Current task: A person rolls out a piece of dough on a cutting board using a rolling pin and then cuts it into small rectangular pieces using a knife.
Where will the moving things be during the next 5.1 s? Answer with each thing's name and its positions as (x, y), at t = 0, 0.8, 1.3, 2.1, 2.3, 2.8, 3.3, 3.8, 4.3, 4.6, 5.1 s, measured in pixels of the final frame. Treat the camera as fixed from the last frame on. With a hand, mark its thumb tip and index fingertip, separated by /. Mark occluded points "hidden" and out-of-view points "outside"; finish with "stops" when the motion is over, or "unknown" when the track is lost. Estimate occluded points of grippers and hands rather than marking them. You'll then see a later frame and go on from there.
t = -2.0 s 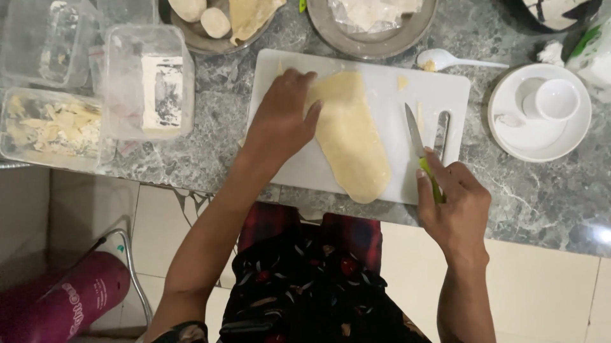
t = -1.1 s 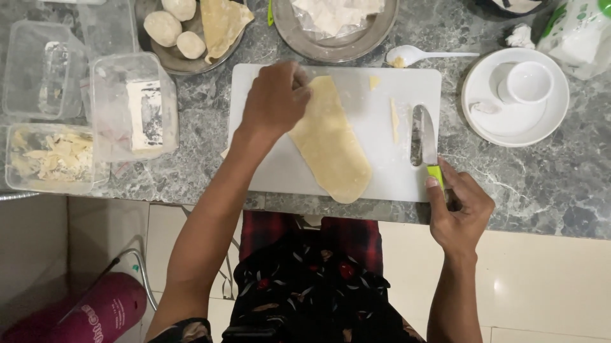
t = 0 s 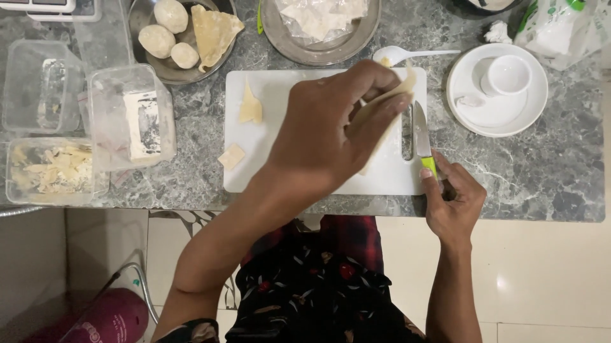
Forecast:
green-handled knife: (426, 154) (431, 153) (405, 157) (422, 141) (433, 146) stops
large rolled dough sheet: (382, 124) (315, 141) (301, 144) (286, 141) stops
thin dough strip: (382, 115) (382, 115) (382, 115) (363, 117) (364, 113) (365, 103) (362, 113) (343, 107) (343, 107) (343, 107) (349, 110)
left hand: (406, 102)/(396, 97) (275, 125)/(272, 124) (254, 133)/(246, 128) (370, 135)/(376, 82) (368, 121)/(381, 79) (363, 113)/(377, 78) (360, 105)/(373, 86) (272, 94)/(285, 73) (27, 161)/(23, 154) (47, 134)/(34, 121) (360, 123)/(358, 99)
right hand: (427, 170)/(434, 150) (433, 168)/(440, 152) (407, 175)/(414, 158) (416, 156)/(423, 148) (430, 160)/(438, 146) (429, 160)/(437, 147) (426, 160)/(435, 145) (427, 162)/(437, 146) (431, 164)/(441, 148) (431, 163)/(439, 145) (425, 162)/(437, 146)

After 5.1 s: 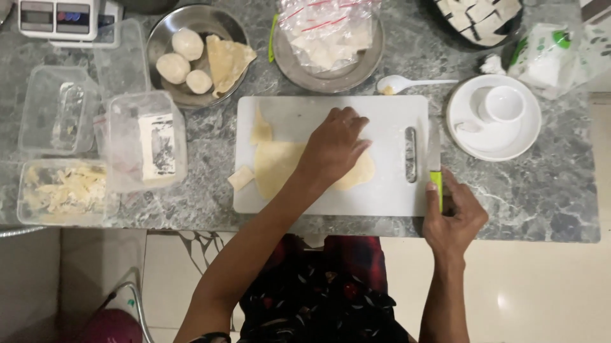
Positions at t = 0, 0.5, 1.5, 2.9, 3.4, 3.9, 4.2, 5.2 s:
pointed triangular dough scrap: (261, 130) (261, 130) (261, 130) (265, 127) (280, 120) (232, 126) (239, 126) (362, 132)
left hand: (367, 145)/(366, 122) (364, 131)/(372, 121) (89, 171)/(81, 162) (264, 124)/(258, 117) (274, 109)/(258, 79) (206, 114)/(210, 102) (235, 136)/(214, 101) (341, 111)/(360, 86)

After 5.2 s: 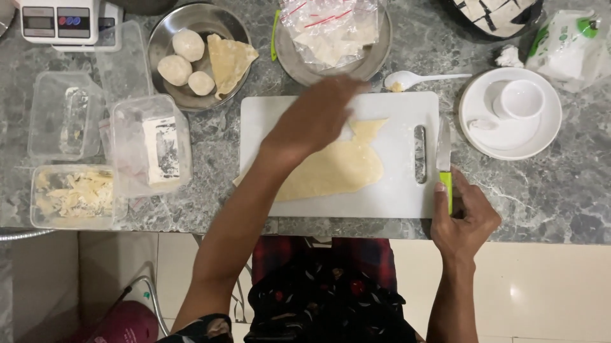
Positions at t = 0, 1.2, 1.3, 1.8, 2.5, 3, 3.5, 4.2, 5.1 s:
small square dough piece: (238, 180) (250, 172) (256, 158) (363, 123) (365, 127) (366, 127) (373, 121) (367, 123) (334, 121)
pointed triangular dough scrap: (366, 129) (366, 129) (366, 129) (366, 129) (366, 129) (366, 129) (374, 131) (375, 131) (346, 115)
left hand: (347, 111)/(367, 84) (245, 177)/(249, 172) (253, 164)/(250, 157) (365, 132)/(370, 111) (356, 142)/(377, 110) (369, 142)/(382, 103) (369, 134)/(386, 84) (351, 134)/(384, 92) (328, 136)/(343, 93)

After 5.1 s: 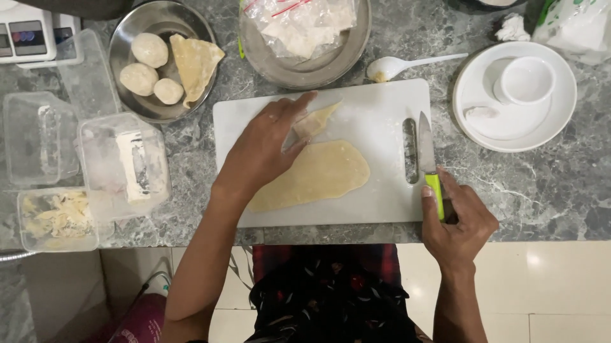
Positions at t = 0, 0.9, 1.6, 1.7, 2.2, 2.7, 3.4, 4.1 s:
small square dough piece: (306, 127) (283, 134) (251, 132) (251, 132) (251, 132) (251, 132) (265, 133) (296, 162)
pointed triangular dough scrap: (324, 116) (312, 126) (318, 122) (303, 131) outside hidden hidden hidden
left hand: (304, 143)/(314, 95) (279, 143)/(295, 105) (309, 129)/(320, 118) (302, 137)/(308, 128) outside (127, 184)/(108, 170) (265, 140)/(255, 132) (309, 153)/(316, 142)

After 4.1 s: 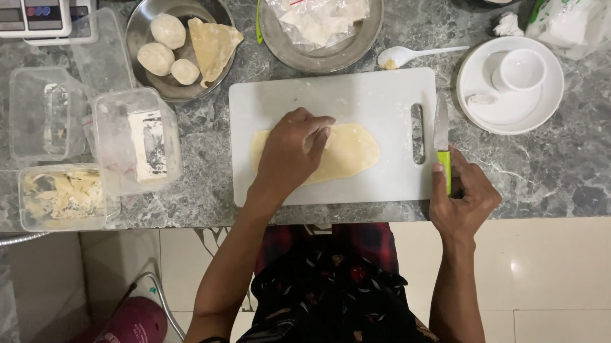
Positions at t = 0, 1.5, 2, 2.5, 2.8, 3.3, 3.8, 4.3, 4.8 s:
small square dough piece: (313, 139) hidden (369, 152) (373, 156) (372, 154) (365, 152) (373, 153) stops
left hand: (327, 130)/(333, 121) (377, 165)/(384, 111) (355, 159)/(385, 125) (368, 166)/(387, 137) (367, 162)/(384, 138) (364, 163)/(374, 158) (363, 161)/(383, 140) (374, 163)/(385, 120) (369, 161)/(383, 120)

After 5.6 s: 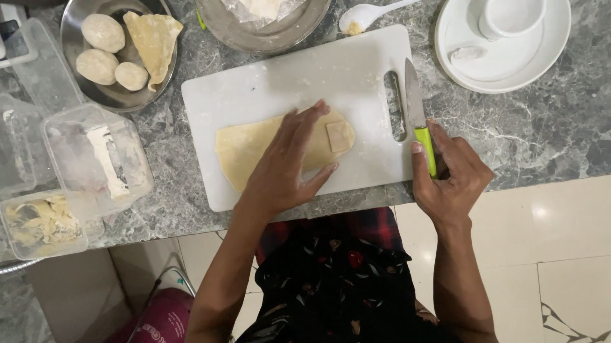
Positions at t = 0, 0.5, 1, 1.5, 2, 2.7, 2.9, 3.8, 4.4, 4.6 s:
green-handled knife: (419, 123) (420, 122) (420, 123) (420, 123) (419, 122) (418, 122) (419, 122) (365, 154) (354, 160) (352, 161)
left hand: (336, 163)/(325, 105) (326, 172)/(319, 112) (340, 147)/(341, 93) (346, 155)/(356, 107) (334, 150)/(336, 113) (339, 149)/(342, 123) (339, 148)/(342, 128) (341, 146)/(344, 135) (341, 147)/(339, 139) (338, 148)/(338, 140)
right hand: (419, 142)/(430, 123) (420, 141)/(429, 123) (419, 142)/(429, 123) (419, 141)/(430, 124) (419, 141)/(430, 122) (418, 141)/(430, 123) (418, 141)/(430, 122) (370, 172)/(374, 158) (358, 180)/(361, 164) (357, 182)/(359, 164)

